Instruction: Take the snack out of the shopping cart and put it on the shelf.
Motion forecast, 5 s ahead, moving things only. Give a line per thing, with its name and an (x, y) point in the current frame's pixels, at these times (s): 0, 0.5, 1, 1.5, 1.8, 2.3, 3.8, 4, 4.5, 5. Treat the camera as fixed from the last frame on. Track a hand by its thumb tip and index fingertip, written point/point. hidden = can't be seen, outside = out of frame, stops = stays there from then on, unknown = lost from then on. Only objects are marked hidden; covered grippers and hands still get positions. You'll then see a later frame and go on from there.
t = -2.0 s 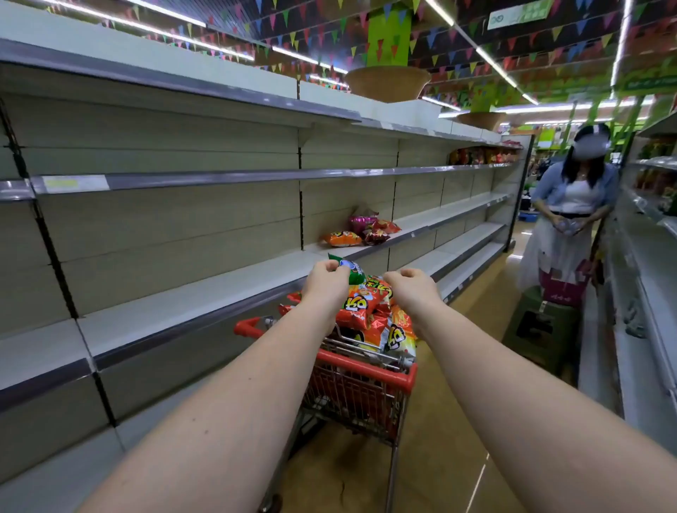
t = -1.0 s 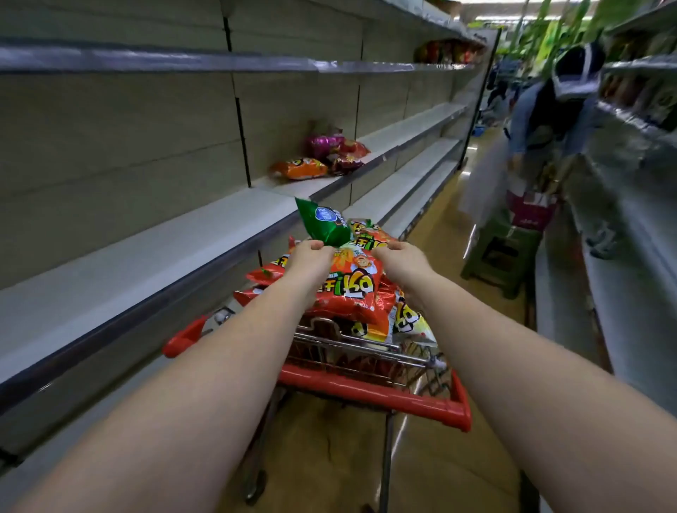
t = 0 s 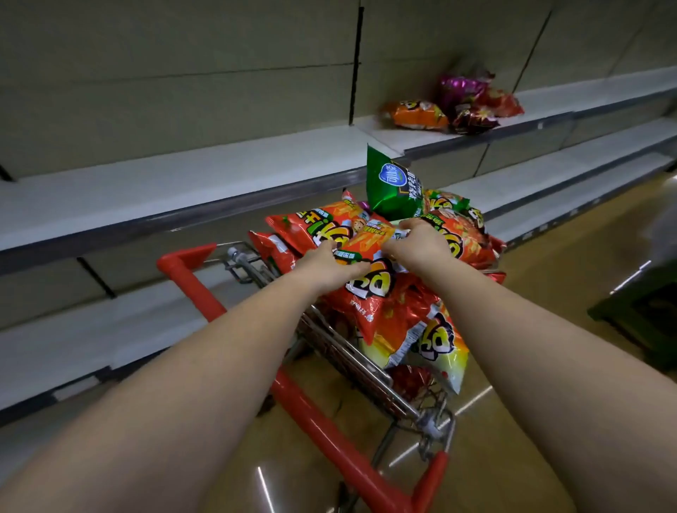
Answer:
red tomato-flavor potato snack bag: (360, 277) (356, 277) (362, 243) (381, 189) (359, 177) (273, 208) (304, 180) (343, 198) (389, 216) (390, 225)
red tomato-flavor potato snack bag: (314, 226) (314, 226) (314, 226) (314, 226) (314, 226) (332, 256) (382, 265) (433, 276) (420, 274) (430, 282)
left hand: (372, 262)/(334, 240) (369, 267)/(332, 244) (371, 250)/(359, 195) (375, 200)/(391, 109) (354, 175)/(300, 167) (283, 190)/(244, 189) (321, 181)/(286, 147) (358, 201)/(330, 160) (402, 231)/(372, 186) (408, 238)/(374, 193)
right hand: (382, 242)/(398, 221) (378, 234)/(395, 222) (386, 215)/(379, 165) (378, 212)/(395, 173) (362, 184)/(373, 191) (350, 215)/(356, 224) (372, 245)/(387, 247) (434, 257)/(424, 229) (452, 228)/(457, 201) (427, 290)/(464, 300)

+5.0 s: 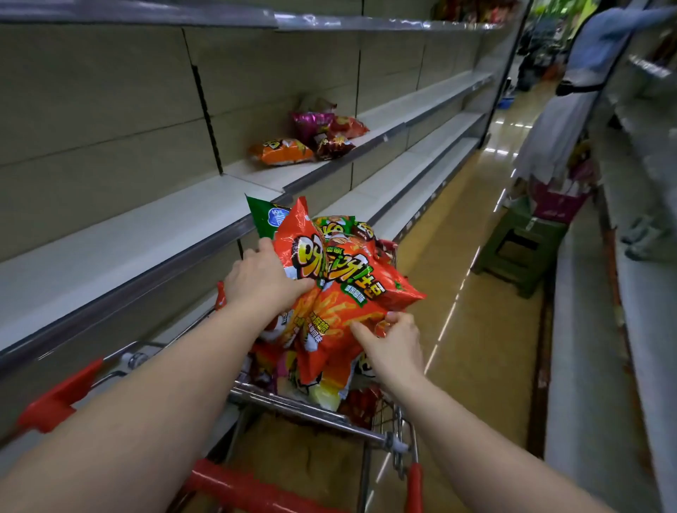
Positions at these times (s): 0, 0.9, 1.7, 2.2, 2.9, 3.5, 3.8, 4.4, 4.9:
red tomato-flavor potato snack bag: (295, 270) (296, 245) (512, 137) (532, 102) (499, 63) (497, 48) (483, 42) (475, 29) (484, 19)
red tomato-flavor potato snack bag: (349, 307) (369, 270) (621, 143) (614, 107) (544, 63) (532, 46) (512, 41) (499, 27) (506, 18)
left hand: (316, 277)/(269, 244) (316, 243)/(263, 218) (536, 132)/(463, 109) (555, 96)/(503, 81) (512, 58)/(481, 48) (506, 45)/(482, 37) (491, 40)/(469, 32) (482, 26)/(464, 20) (487, 16)/(471, 11)
right hand: (349, 319)/(382, 314) (359, 249)/(419, 257) (564, 135)/(614, 127) (577, 100)/(620, 98) (528, 61)/(560, 61) (516, 46)/(538, 45) (502, 39)/(523, 38) (492, 27)/(509, 25) (497, 16)/(509, 13)

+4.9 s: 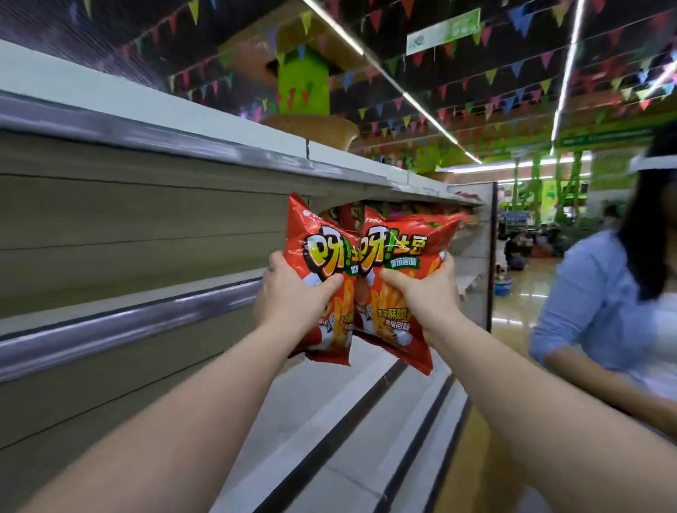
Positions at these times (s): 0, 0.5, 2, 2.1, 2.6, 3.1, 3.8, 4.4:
red tomato-flavor potato snack bag: (323, 280) (333, 245) (331, 226) (333, 227) (335, 226) (338, 225) (344, 222) hidden
red tomato-flavor potato snack bag: (400, 286) (395, 240) (324, 225) (322, 226) (312, 210) (312, 210) (312, 210) hidden
left hand: (341, 269)/(288, 255) (341, 225)/(305, 230) (318, 218)/(311, 223) (313, 220)/(310, 221) unknown
right hand: (381, 266)/(430, 250) (381, 219)/(410, 220) (316, 217)/(310, 220) (313, 217)/(309, 217) (338, 209)/(332, 212) (335, 221)/(334, 213) (282, 221)/(268, 209) (51, 274)/outside

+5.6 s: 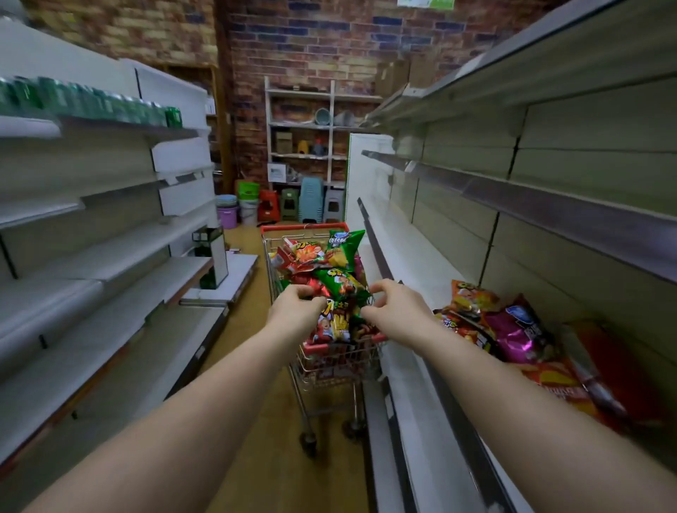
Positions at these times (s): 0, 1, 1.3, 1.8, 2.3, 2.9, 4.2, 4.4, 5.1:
orange and cream kimchi-flavor snack bag: (305, 255) (305, 255) (305, 255) (305, 255) (309, 259) (308, 241) (308, 243) (305, 248) (334, 192)
green barbecue potato chip bag: (344, 249) (344, 249) (344, 249) (344, 249) (344, 249) (344, 249) (335, 254) (336, 256) (375, 205)
left hand: (326, 292)/(315, 287) (280, 245)/(278, 251) (292, 240)/(288, 247) (301, 237)/(293, 248) (300, 244)/(296, 256) (313, 222)/(302, 241) (313, 232)/(302, 234) (309, 238)/(299, 238) (337, 185)/(331, 181)
right hand: (361, 304)/(366, 283) (304, 254)/(314, 254) (312, 244)/(318, 247) (313, 237)/(321, 239) (315, 244)/(321, 246) (318, 230)/(319, 230) (323, 247)/(331, 246) (321, 249)/(339, 253) (358, 205)/(382, 196)

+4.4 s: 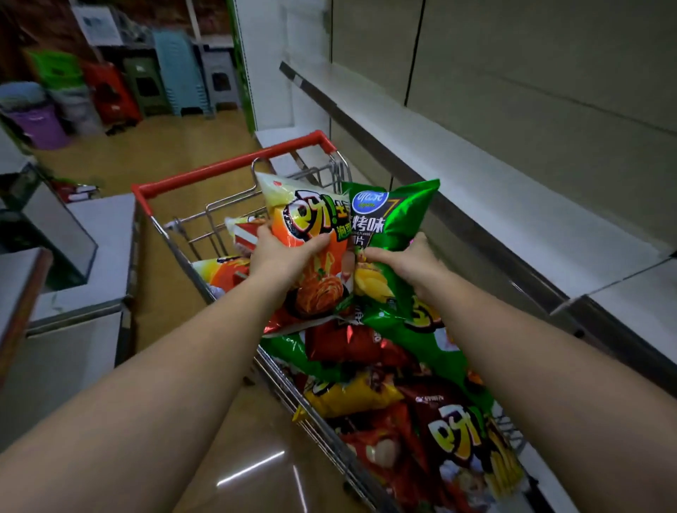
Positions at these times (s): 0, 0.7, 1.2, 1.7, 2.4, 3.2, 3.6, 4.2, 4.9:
orange and cream kimchi-flavor snack bag: (312, 254) (595, 18) hidden hidden hidden hidden hidden hidden hidden
green barbecue potato chip bag: (383, 245) outside hidden hidden hidden hidden hidden hidden hidden
left hand: (327, 230)/(279, 223) outside unknown
right hand: (361, 249)/(395, 239) outside unknown

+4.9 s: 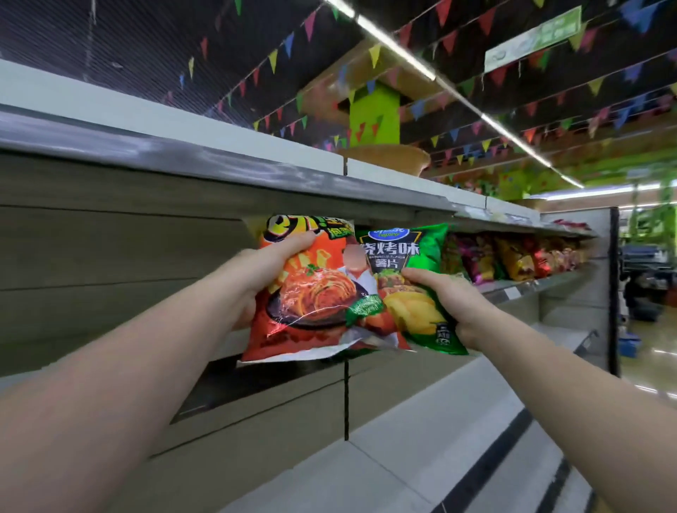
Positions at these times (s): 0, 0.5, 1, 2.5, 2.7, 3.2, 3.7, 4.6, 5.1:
orange and cream kimchi-flavor snack bag: (314, 291) (340, 276) (378, 287) (289, 271) (288, 270) (293, 268) (311, 262) hidden hidden
green barbecue potato chip bag: (410, 286) (381, 269) (385, 268) (392, 265) (392, 265) (392, 265) (392, 265) hidden hidden
left hand: (324, 239)/(314, 266) (336, 240)/(328, 271) (362, 246)/(345, 275) (287, 262)/(272, 260) (284, 264)/(274, 263) (277, 249)/(248, 248) (171, 264)/(146, 260) unknown
right hand: (395, 276)/(397, 279) (382, 258)/(378, 268) (396, 264)/(391, 270) (294, 268)/(289, 265) (295, 270)/(293, 273) (297, 254)/(300, 240) (216, 274)/(201, 249) unknown

